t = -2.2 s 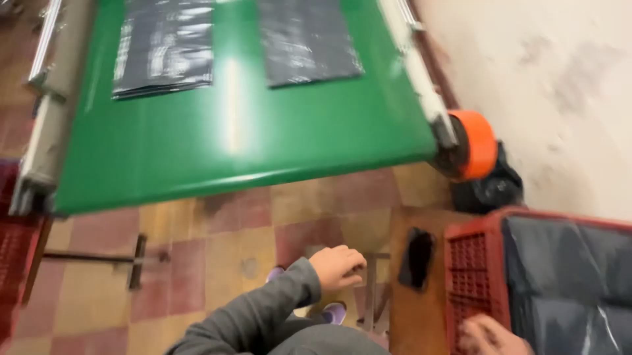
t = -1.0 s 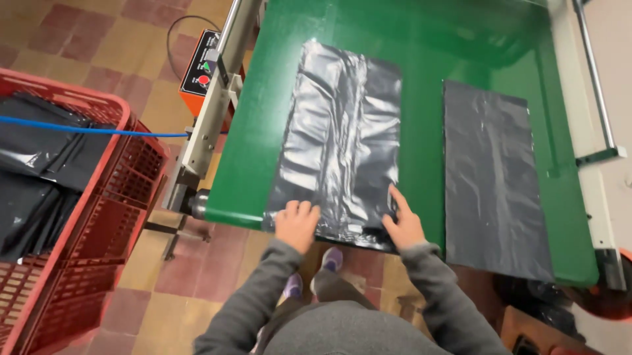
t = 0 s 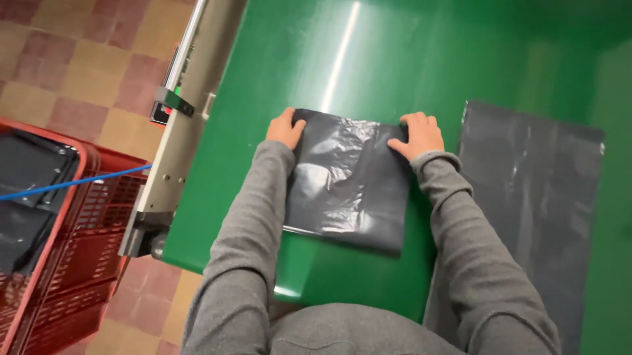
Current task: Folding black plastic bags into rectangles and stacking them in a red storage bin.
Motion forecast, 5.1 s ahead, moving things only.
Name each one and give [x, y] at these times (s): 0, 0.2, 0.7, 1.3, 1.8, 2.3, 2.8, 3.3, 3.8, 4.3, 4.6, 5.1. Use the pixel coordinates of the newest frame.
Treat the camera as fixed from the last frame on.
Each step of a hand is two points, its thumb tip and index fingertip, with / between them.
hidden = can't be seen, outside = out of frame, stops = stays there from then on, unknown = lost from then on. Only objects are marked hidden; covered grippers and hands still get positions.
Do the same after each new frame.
black plastic bag: [348, 180] [351, 193] [359, 208] [346, 208] [353, 208] [380, 220] [375, 218] [336, 208] stops
black plastic bag: [528, 222] [528, 222] [528, 222] [528, 222] [528, 222] [528, 222] [528, 222] [507, 216] [498, 197] [491, 205] [497, 204] [493, 239]
left hand: [304, 121]/[293, 110] [297, 132]/[296, 126] [310, 148]/[353, 169] [295, 191]/[288, 170] [294, 225]/[297, 223] [354, 187]/[347, 206] [360, 221]/[356, 209] [431, 318]/[440, 306] [468, 145]/[466, 143] [461, 149]/[447, 142] [506, 209]/[496, 189] [421, 172]/[442, 188]
right hand: [391, 139]/[405, 119] [388, 155]/[398, 138] [400, 196]/[401, 192] [381, 242]/[375, 235] [373, 253]/[371, 231] [388, 248]/[385, 246] [396, 271]/[403, 252] outside/[553, 346] [595, 172]/[602, 167] [554, 167]/[569, 151] [547, 174]/[556, 163] [546, 287]/[546, 281]

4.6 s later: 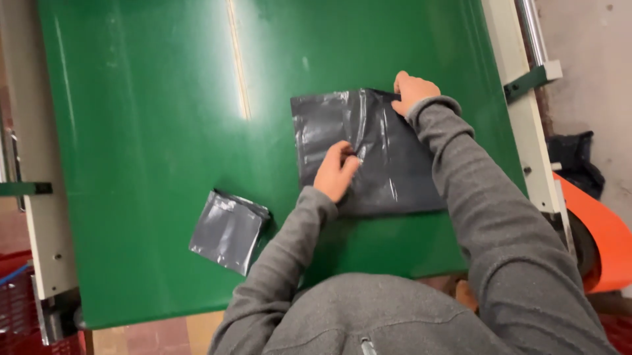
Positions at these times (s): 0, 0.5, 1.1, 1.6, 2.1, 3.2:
black plastic bag: [370, 153] [367, 197] [360, 209] [390, 202] [395, 214] [289, 246]
left hand: [359, 166]/[348, 148] [271, 164]/[308, 164] [312, 237]/[313, 233] [358, 177]/[375, 201] [375, 213]/[366, 205] [264, 260]/[258, 244]
right hand: [398, 108]/[401, 93] [410, 227]/[405, 224] [392, 245]/[382, 234] [406, 233]/[402, 227] [413, 234]/[409, 226] [284, 266]/[290, 227]

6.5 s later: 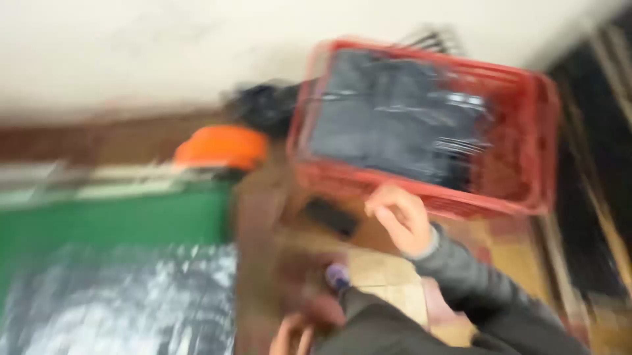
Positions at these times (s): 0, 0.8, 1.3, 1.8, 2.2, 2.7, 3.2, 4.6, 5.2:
left hand: [305, 326]/[299, 313] outside outside outside outside outside outside outside outside
right hand: [376, 206]/[372, 206] outside outside outside outside outside outside outside outside

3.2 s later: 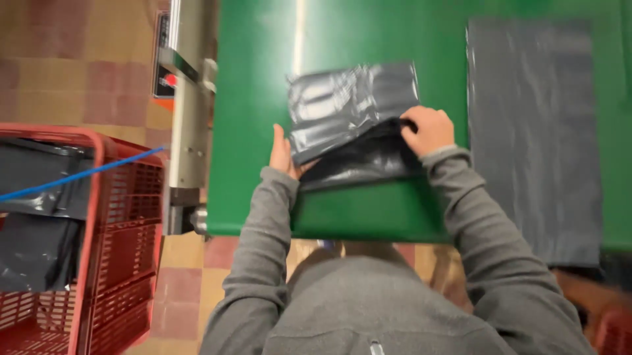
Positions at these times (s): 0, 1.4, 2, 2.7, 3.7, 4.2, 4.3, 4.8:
black plastic bag: [355, 123] [352, 156] [353, 150] [381, 167] [342, 153] stops
black plastic bag: [533, 140] [533, 140] [533, 140] [533, 140] [496, 114] [509, 103] [514, 116] [518, 139]
left hand: [275, 125]/[307, 128] [277, 144]/[285, 138] [319, 201]/[317, 196] [397, 204]/[389, 167] [436, 68]/[423, 69] [475, 89]/[473, 90] [434, 88]/[456, 93] [453, 175]/[456, 153]
right hand: [400, 125]/[400, 119] [387, 179]/[385, 175] [339, 203]/[327, 174] [472, 271]/[491, 240] [533, 60]/[538, 46] [541, 61]/[543, 49] [564, 89]/[565, 79] [543, 174]/[542, 157]

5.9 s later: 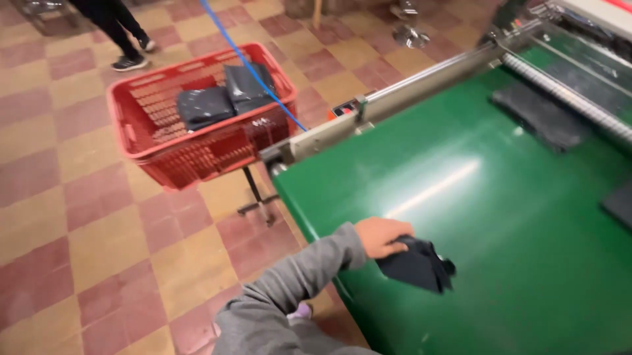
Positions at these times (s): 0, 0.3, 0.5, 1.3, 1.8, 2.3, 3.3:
black plastic bag: [417, 263] [386, 292] [360, 261] [392, 217] [380, 206] [380, 206] [371, 250]
black plastic bag: hidden hidden [551, 352] [438, 331] [441, 320] [453, 330] [385, 232]
left hand: [404, 249]/[409, 237] [378, 269]/[384, 258] [353, 239]/[361, 229] [422, 221]/[429, 206] [450, 282]/[434, 299] [460, 300]/[454, 286] [358, 226]/[374, 206]

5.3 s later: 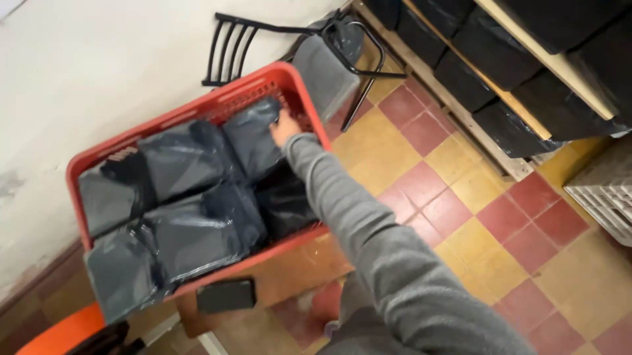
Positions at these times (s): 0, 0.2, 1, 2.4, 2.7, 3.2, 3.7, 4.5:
black plastic bag: [255, 143] [239, 149] [209, 234] hidden hidden hidden hidden hidden
black plastic bag: [255, 136] [240, 143] [204, 229] hidden hidden hidden hidden hidden
right hand: [270, 124]/[280, 111] [252, 139]/[270, 117] outside outside outside outside outside outside

